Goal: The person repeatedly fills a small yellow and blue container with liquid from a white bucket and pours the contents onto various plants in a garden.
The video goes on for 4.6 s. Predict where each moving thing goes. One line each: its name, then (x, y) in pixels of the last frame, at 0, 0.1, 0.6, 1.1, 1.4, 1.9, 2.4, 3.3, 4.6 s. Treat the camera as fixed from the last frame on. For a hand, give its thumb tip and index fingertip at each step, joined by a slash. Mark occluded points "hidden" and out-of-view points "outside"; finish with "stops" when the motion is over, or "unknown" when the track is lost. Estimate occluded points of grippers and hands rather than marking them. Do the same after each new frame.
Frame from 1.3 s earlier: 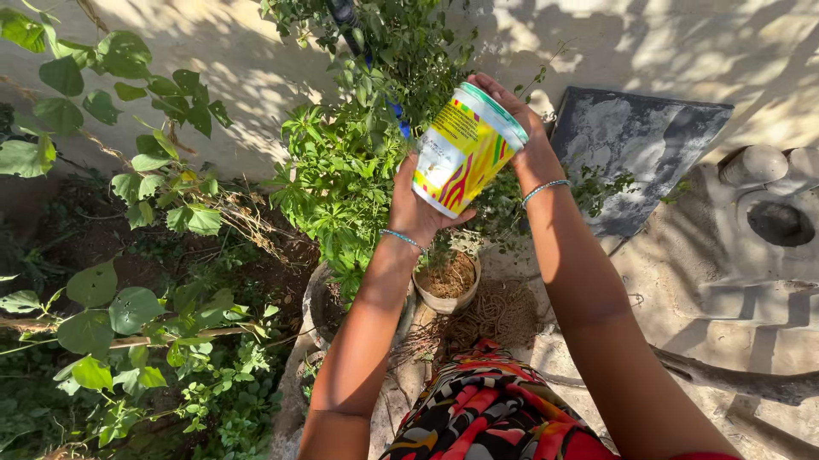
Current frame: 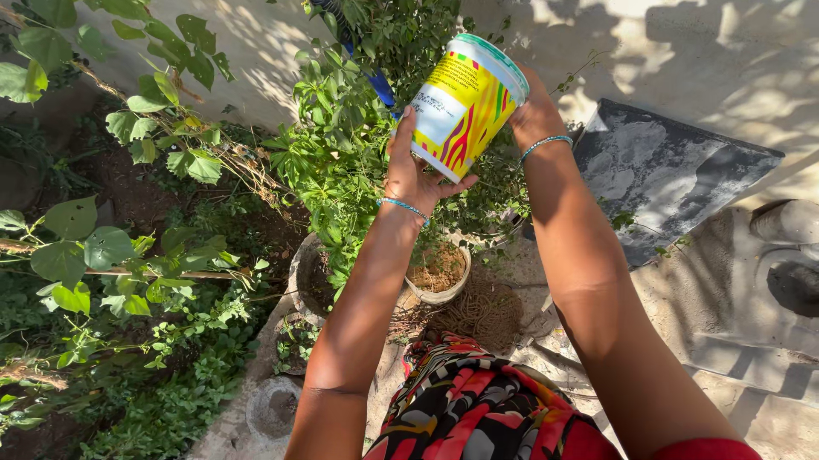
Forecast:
yellow patterned plastic container with teal rim: (466, 106) (469, 103) (471, 103) (473, 99) (474, 99) (442, 124) (453, 136) (562, 162) outside
left hand: (407, 111)/(433, 117) (410, 108)/(436, 113) (412, 106)/(435, 114) (413, 104)/(442, 109) (413, 106)/(439, 110) (386, 131)/(405, 133) (398, 141)/(413, 141) (505, 156)/(541, 163) outside
right hand: (508, 59)/(494, 61) (508, 60)/(495, 60) (510, 64)/(499, 59) (515, 69)/(507, 59) (512, 67)/(505, 54) (486, 103)/(481, 86) (493, 96)/(479, 96) (646, 127)/(644, 131) outside

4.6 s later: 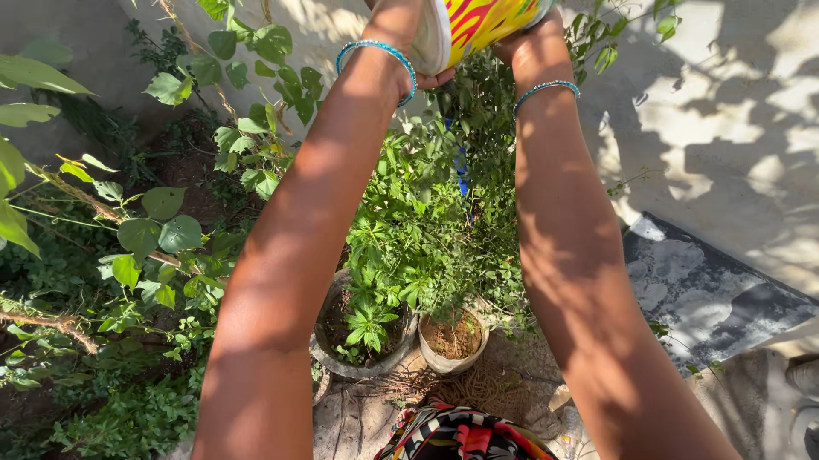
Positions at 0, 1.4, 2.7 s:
yellow patterned plastic container with teal rim: (480, 23) outside (410, 38)
left hand: outside/(445, 13) outside outside/(375, 18)
right hand: outside outside (499, 58)/(489, 69)

